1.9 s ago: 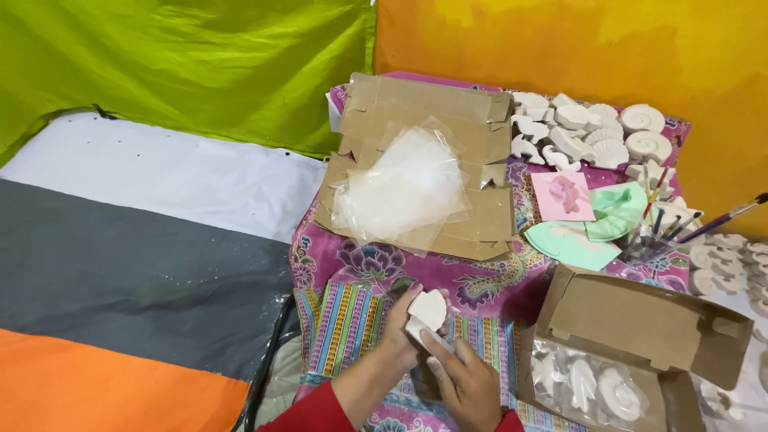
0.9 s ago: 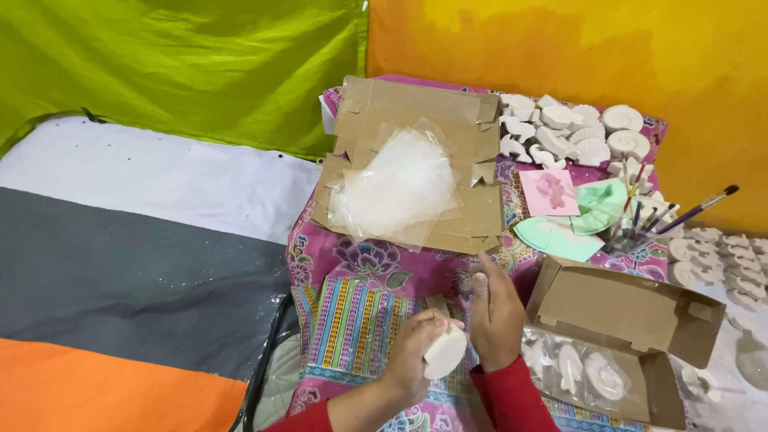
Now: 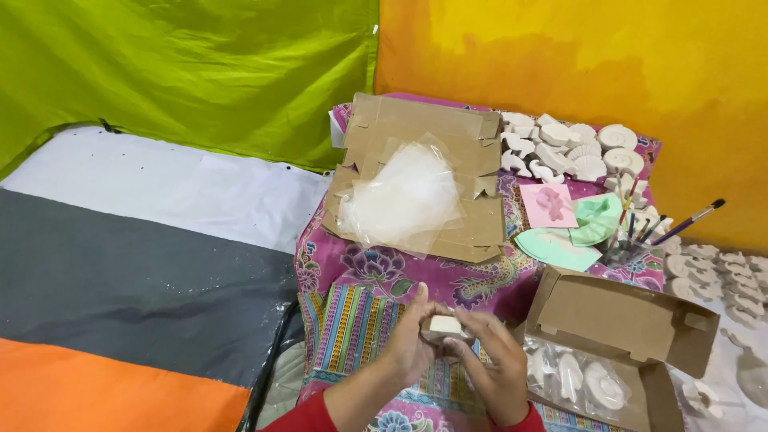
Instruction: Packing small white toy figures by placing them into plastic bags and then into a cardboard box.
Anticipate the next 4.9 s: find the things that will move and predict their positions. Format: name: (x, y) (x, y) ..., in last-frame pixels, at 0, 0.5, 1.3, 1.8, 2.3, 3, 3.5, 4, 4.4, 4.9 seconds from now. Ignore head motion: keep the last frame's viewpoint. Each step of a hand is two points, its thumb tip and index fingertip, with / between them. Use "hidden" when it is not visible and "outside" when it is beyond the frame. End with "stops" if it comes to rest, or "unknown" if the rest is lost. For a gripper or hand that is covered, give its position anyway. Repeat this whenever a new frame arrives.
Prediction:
white scallop shell figure: (444, 328) (443, 327) (454, 348) (463, 330) (458, 336) (450, 346) (452, 348) (458, 347) (458, 348) hidden
left hand: (420, 286)/(452, 316) (455, 320)/(448, 326) (445, 307)/(469, 332) (457, 300)/(491, 313) (466, 345)/(484, 348) (423, 320)/(476, 313) (438, 338)/(461, 339) (455, 325)/(465, 331) (462, 325)/(467, 328) (428, 299)/(451, 309)
right hand: (449, 343)/(458, 310) (477, 363)/(453, 302) (478, 336)/(469, 300) (458, 334)/(467, 310) (435, 325)/(432, 272) (456, 347)/(452, 308) (457, 359)/(456, 319) (465, 368)/(470, 335) (510, 286)/(476, 283) (435, 327)/(430, 289)

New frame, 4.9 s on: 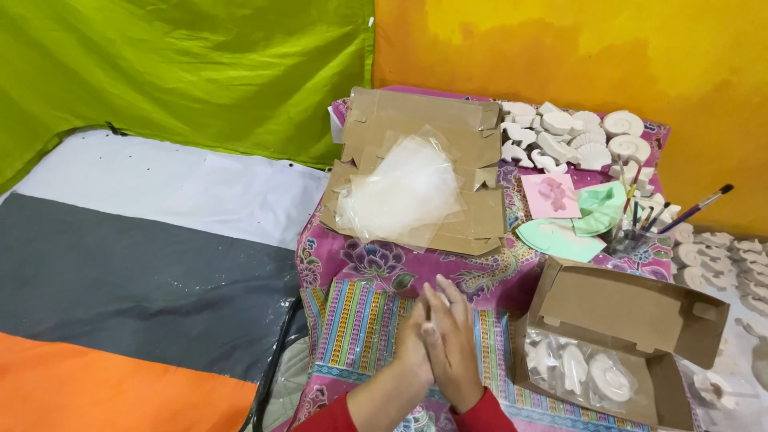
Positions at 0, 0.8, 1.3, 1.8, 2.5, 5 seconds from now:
left hand: (424, 294)/(448, 303) (446, 293)/(463, 297) (446, 297)/(472, 296) (444, 309)/(426, 291) (448, 313)/(467, 310) (464, 176)/(454, 191)
right hand: (429, 322)/(425, 284) (471, 309)/(459, 299) (465, 294)/(447, 269) (442, 338)/(430, 290) (476, 298)/(491, 262) unknown

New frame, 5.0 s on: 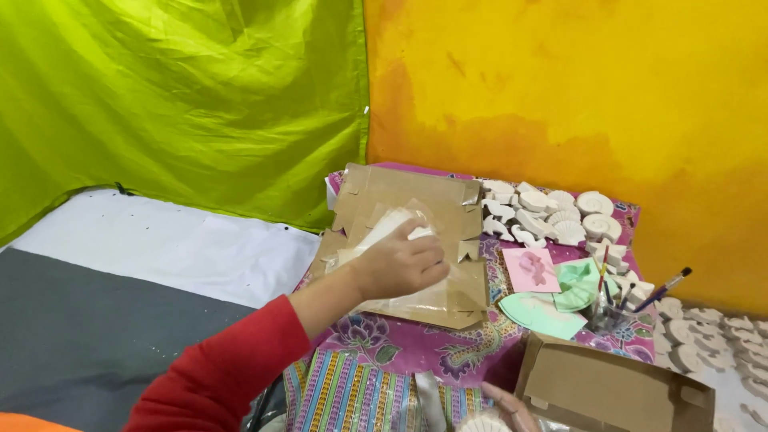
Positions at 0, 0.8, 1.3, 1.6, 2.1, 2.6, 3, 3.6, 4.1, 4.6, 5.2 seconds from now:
white scallop shell figure: hidden outside outside outside outside outside outside outside outside (552, 430) (559, 415)
clear plastic bag: (402, 240) outside outside outside outside outside outside outside (449, 387) (463, 411) (480, 406)
left hand: (442, 256)/(432, 270) outside outside/(447, 417) (441, 413)/(420, 428) outside outside outside outside outside (498, 406)/(501, 409) (524, 410)/(540, 407)

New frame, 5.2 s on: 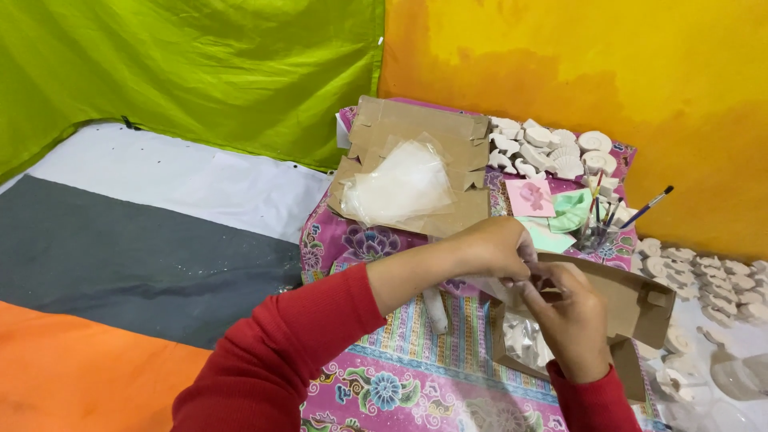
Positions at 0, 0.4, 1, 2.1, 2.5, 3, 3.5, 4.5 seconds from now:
white scallop shell figure: (546, 289) (536, 284) (502, 306) (465, 289) (463, 293) (464, 296) (432, 284) (433, 281)
clear plastic bag: (482, 283) (489, 262) (475, 258) (425, 271) (422, 269) (454, 287) (474, 296) (451, 286)
left hand: (520, 278)/(532, 277) (486, 286)/(443, 261) (483, 311)/(481, 302) (463, 296)/(455, 277) (463, 299)/(457, 283) (459, 303)/(465, 297) (424, 286)/(439, 279) (414, 261)/(430, 261)
right hand: (522, 287)/(528, 271) (557, 292)/(569, 279) (508, 317)/(508, 302) (490, 299)/(485, 290) (487, 301)/(481, 287) (496, 278)/(498, 281) (525, 288)/(524, 287) (470, 295)/(460, 292)

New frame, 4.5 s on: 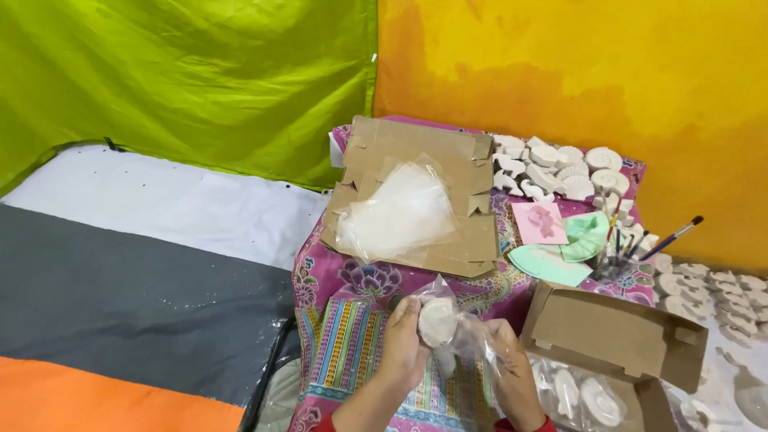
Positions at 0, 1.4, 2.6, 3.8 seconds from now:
white scallop shell figure: (437, 322) (446, 341) (446, 341) (435, 343)
clear plastic bag: (456, 326) (460, 342) (457, 342) (450, 348)
left hand: (415, 300)/(432, 298) (435, 312)/(434, 322) (425, 308)/(428, 315) (411, 321)/(414, 319)
right hand: (478, 338)/(466, 333) (469, 354)/(468, 332) (458, 353)/(461, 337) (444, 358)/(452, 335)

